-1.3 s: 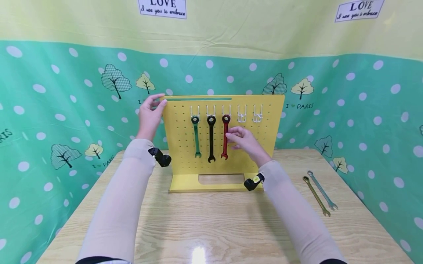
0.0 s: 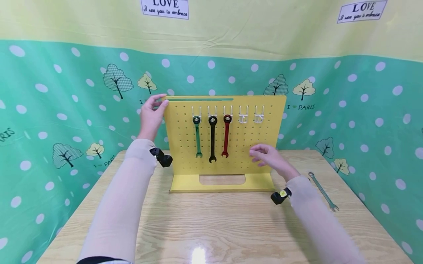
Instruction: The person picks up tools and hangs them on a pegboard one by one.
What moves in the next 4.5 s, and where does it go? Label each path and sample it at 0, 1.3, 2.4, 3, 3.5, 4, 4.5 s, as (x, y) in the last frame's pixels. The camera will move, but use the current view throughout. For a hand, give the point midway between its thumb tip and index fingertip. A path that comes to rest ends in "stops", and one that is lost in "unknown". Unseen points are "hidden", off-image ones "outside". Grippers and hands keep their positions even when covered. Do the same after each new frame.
right hand: (248, 152) (305, 183) (312, 192) (313, 194) (312, 192) (313, 191) (311, 187)

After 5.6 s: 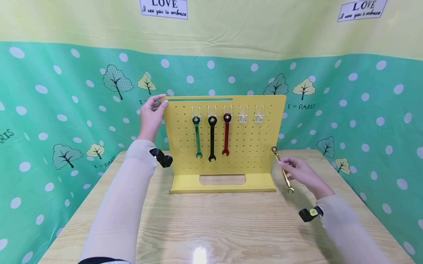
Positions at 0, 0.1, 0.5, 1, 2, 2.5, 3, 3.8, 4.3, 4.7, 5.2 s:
gold combination wrench: (282, 169) (278, 167) (265, 156) (252, 145) (244, 139) (243, 138) (242, 137) (241, 134) stops
right hand: (278, 164) (274, 162) (262, 151) (251, 139) (242, 134) (241, 134) (241, 133) (243, 132) (246, 134) (255, 141) (276, 151)

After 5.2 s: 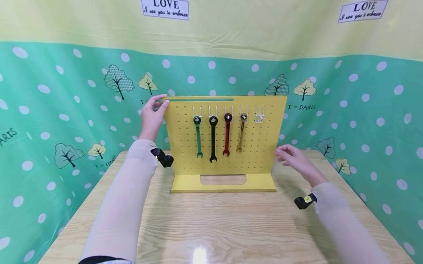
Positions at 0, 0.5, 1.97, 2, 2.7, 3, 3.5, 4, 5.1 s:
silver combination wrench: (324, 192) (324, 192) (325, 192) (325, 192) (325, 191) (326, 191) (325, 192) (321, 187) (291, 161)
right hand: (276, 151) (302, 164) (320, 188) (320, 188) (320, 187) (320, 187) (322, 185) (319, 180) (289, 153)

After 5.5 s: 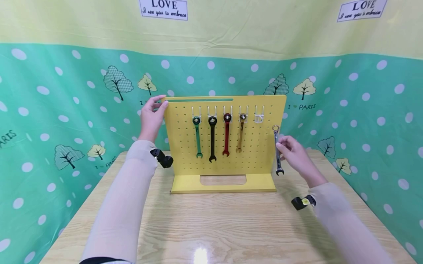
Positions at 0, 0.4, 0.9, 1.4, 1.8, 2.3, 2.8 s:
silver combination wrench: (278, 150) (269, 143) (264, 142) (261, 141) (259, 138) stops
right hand: (277, 143) (267, 135) (262, 134) (260, 135) (259, 133) (260, 132) (262, 133)

